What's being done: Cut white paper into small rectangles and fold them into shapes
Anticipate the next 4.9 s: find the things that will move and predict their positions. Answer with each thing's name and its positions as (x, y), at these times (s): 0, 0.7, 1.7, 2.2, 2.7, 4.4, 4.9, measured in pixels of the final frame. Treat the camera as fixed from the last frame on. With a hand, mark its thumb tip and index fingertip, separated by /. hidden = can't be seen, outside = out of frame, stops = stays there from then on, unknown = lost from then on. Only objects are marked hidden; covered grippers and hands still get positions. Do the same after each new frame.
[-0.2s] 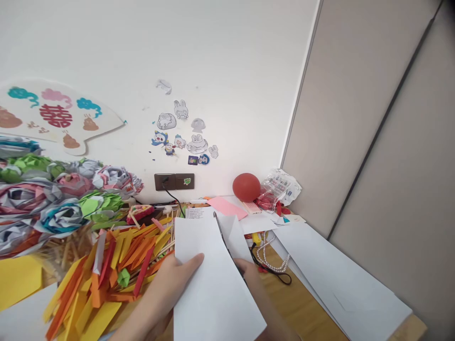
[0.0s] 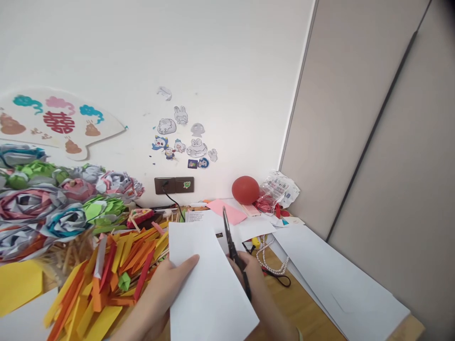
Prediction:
black scissors: (235, 256) (285, 272) (295, 289) stops
white paper stack: (206, 284) (167, 288) (194, 287) (170, 292) hidden (191, 260) (186, 266)
white paper strip: (229, 248) (229, 248) (229, 248) (229, 286) (222, 274) hidden hidden
left hand: (201, 257)/(200, 255) (164, 259)/(168, 268) (167, 265)/(171, 271) (162, 269)/(163, 272) unknown
right hand: (225, 260)/(224, 262) (297, 282)/(288, 278) (228, 291)/(221, 277) (236, 277)/(238, 258) (230, 256)/(228, 250) (211, 269)/(205, 262) (209, 271)/(203, 267)

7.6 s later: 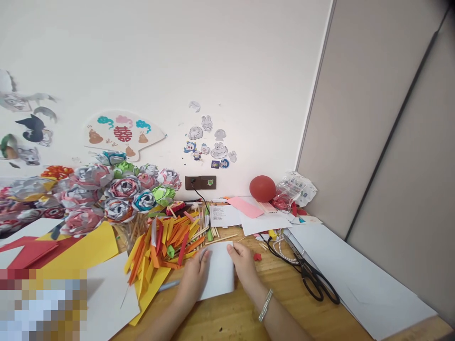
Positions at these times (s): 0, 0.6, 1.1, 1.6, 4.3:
white paper stack: (215, 270) (212, 267) (208, 264) (202, 258) (207, 246)
left hand: (209, 251)/(214, 253) (204, 248)/(206, 251) (200, 245)/(202, 251) (190, 242)/(193, 250) (195, 243)/(192, 251)
right hand: (228, 244)/(236, 257) (221, 251)/(229, 261) (218, 257)/(216, 260) (218, 254)/(212, 264) (315, 280)/(312, 275)

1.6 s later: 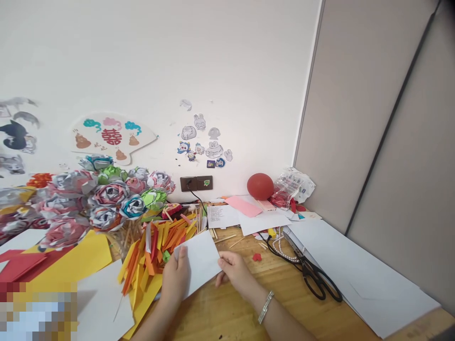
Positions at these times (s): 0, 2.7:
white paper stack: (198, 262) (204, 249)
right hand: (215, 257)/(209, 268) (316, 278)/(313, 273)

